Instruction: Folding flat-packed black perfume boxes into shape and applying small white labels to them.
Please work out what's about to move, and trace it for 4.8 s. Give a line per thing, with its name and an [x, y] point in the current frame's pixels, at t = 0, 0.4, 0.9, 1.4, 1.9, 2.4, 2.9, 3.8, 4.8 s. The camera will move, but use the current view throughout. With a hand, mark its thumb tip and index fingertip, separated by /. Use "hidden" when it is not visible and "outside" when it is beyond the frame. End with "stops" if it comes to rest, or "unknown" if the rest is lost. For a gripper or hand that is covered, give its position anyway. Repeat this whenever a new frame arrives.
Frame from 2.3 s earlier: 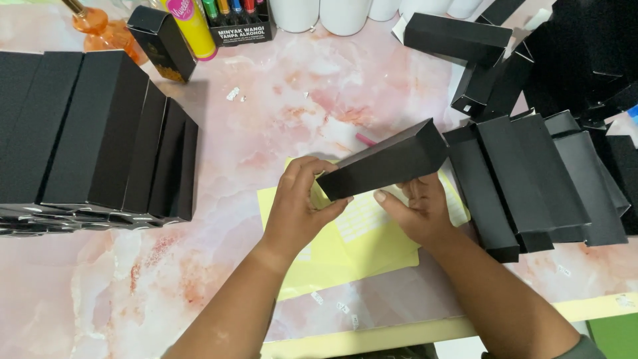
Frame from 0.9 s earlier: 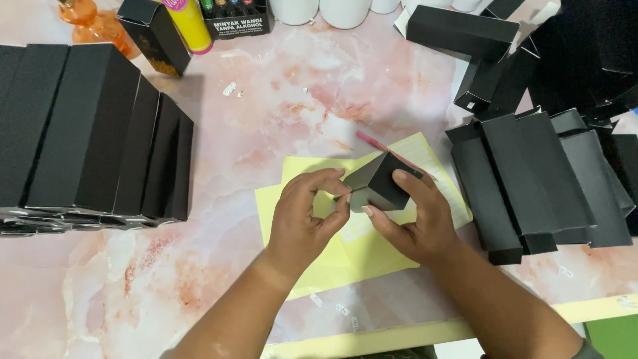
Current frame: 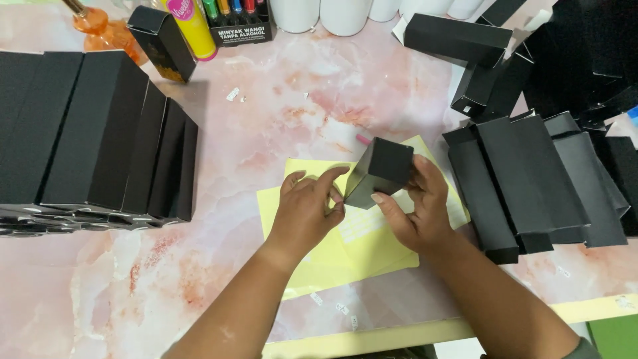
tall black perfume box: [379, 173] [388, 173] [363, 181] [364, 197] [371, 190] [361, 185] [408, 174] [341, 174] [327, 166]
left hand: [338, 209]/[344, 172] [353, 208]/[351, 161] [337, 199]/[318, 166] [314, 173]/[328, 153] [331, 216]/[303, 137] [345, 197]/[327, 184] [381, 238]/[378, 176] [311, 184]/[275, 150] [329, 204]/[314, 174]
right hand: [379, 198]/[417, 158] [412, 189]/[456, 142] [402, 184]/[414, 154] [422, 192]/[416, 180] [400, 178]/[411, 168] [400, 179]/[406, 159] [432, 159]/[445, 131] [366, 203]/[377, 156] [368, 205]/[380, 160]

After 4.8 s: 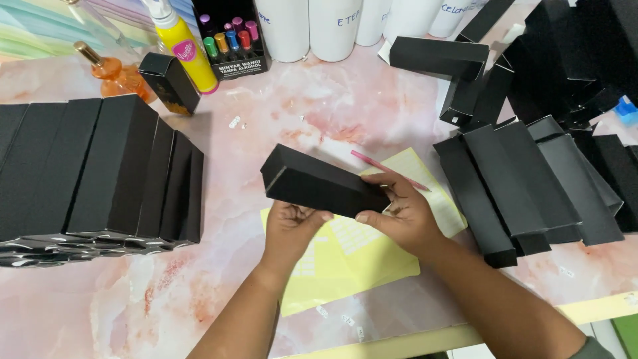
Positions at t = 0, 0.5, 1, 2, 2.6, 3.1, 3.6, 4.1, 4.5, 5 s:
tall black perfume box: [323, 183] [348, 172] [345, 182] [373, 203] [366, 208] [371, 199] [373, 197] [369, 196] [363, 182] [335, 196]
left hand: [328, 219]/[311, 192] [357, 233]/[330, 180] [350, 223]/[326, 191] [358, 222]/[353, 199] [344, 223]/[340, 215] [346, 220]/[337, 222] [346, 226]/[336, 226] [343, 234]/[338, 231] [358, 228]/[335, 186] [332, 219]/[288, 161]
right hand: [364, 218]/[372, 175] [356, 227]/[362, 186] [351, 225]/[364, 205] [376, 227]/[391, 192] [368, 239]/[381, 215] [374, 222]/[393, 194] [376, 216]/[395, 187] [377, 217]/[397, 185] [379, 211]/[426, 158] [354, 228]/[353, 181]

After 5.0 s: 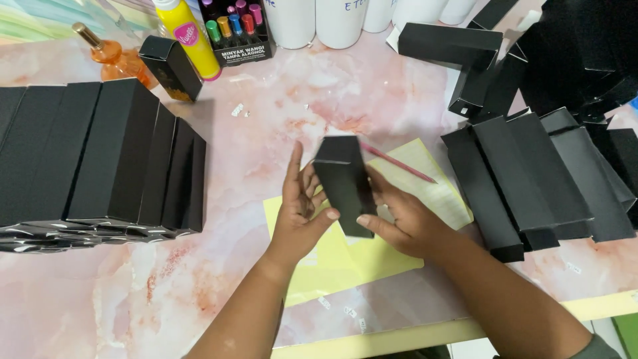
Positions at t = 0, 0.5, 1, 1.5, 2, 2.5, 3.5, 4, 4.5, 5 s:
tall black perfume box: [344, 184] [316, 175] [317, 173] [320, 180] [318, 182] [287, 176] [278, 155] [291, 157] [318, 162] [324, 169]
pink pen: [397, 163] [397, 163] [397, 163] [397, 163] [397, 163] [373, 148] [408, 145] [442, 165] [415, 163] [411, 161]
left hand: [340, 208]/[296, 148] [282, 165]/[262, 145] [300, 171]/[264, 141] [286, 171]/[263, 148] [355, 210]/[350, 178] [316, 209]/[314, 195] [303, 195]/[273, 146] [311, 198]/[290, 154] [320, 204]/[314, 168] [318, 211]/[316, 176]
right hand: [362, 218]/[362, 170] [362, 222]/[361, 181] [368, 213]/[368, 190] [357, 218]/[360, 175] [362, 221]/[371, 168] [389, 176]/[389, 153] [390, 179]/[390, 162] [406, 154]/[408, 149] [372, 164]/[386, 178] [373, 165]/[386, 180]

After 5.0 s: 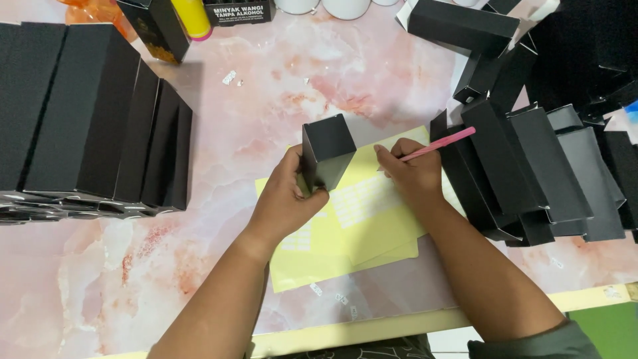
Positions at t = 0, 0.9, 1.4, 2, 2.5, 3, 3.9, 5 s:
pink pen: [429, 149] [444, 148] [433, 150] [435, 146] [437, 147] [441, 147] [443, 142] [416, 142]
right hand: [375, 150]/[386, 167] [388, 149]/[397, 166] [375, 150]/[387, 165] [381, 153]/[393, 168] [381, 150]/[392, 166] [387, 150]/[395, 165] [385, 149]/[394, 163] [395, 165]/[390, 148]

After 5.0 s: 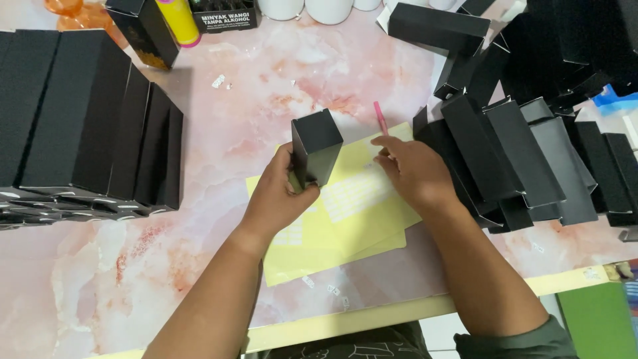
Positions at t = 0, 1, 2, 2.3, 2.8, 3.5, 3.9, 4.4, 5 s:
small white label: hidden hidden hidden hidden [382, 142] [371, 196] [360, 195] [366, 197] [362, 206]
left hand: [310, 190]/[306, 152] [313, 191]/[306, 153] [314, 190]/[308, 152] [314, 189]/[308, 152] [313, 187]/[300, 143] [367, 215]/[343, 182] [346, 203]/[323, 176] [361, 212]/[340, 185] [350, 213]/[342, 185]
right hand: [381, 159]/[376, 143] [371, 166]/[365, 150] [372, 185]/[353, 166] [362, 187]/[355, 173] [384, 155]/[384, 134] [367, 212]/[384, 221] [373, 206]/[391, 186] [373, 209]/[384, 199] [373, 217]/[380, 211]

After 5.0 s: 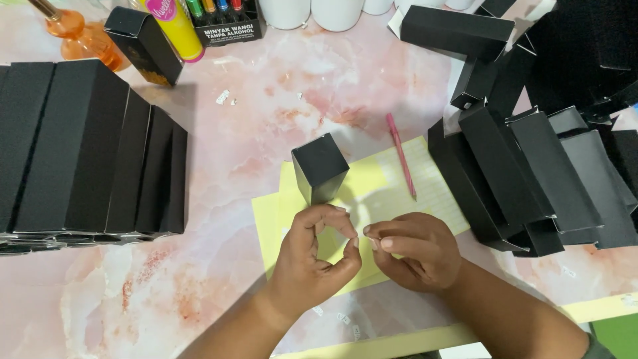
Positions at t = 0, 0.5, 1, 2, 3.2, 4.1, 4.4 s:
tall black perfume box: [319, 168] [319, 168] [319, 168] [319, 168] [303, 169] [397, 181] [402, 180]
small white label: [366, 233] [379, 229] [365, 227] [383, 190] [367, 205] [349, 205] [343, 205]
left hand: [352, 242]/[343, 216] [336, 239]/[334, 222] [357, 233]/[345, 216] [324, 208]/[284, 155] [334, 203]/[321, 188] [367, 272]/[355, 175] [360, 235]/[333, 169]
right hand: [378, 243]/[384, 242] [382, 246]/[390, 240] [376, 233]/[381, 226] [391, 197]/[414, 178] [371, 217]/[380, 203] [425, 147]/[441, 123] [457, 141]/[466, 135]

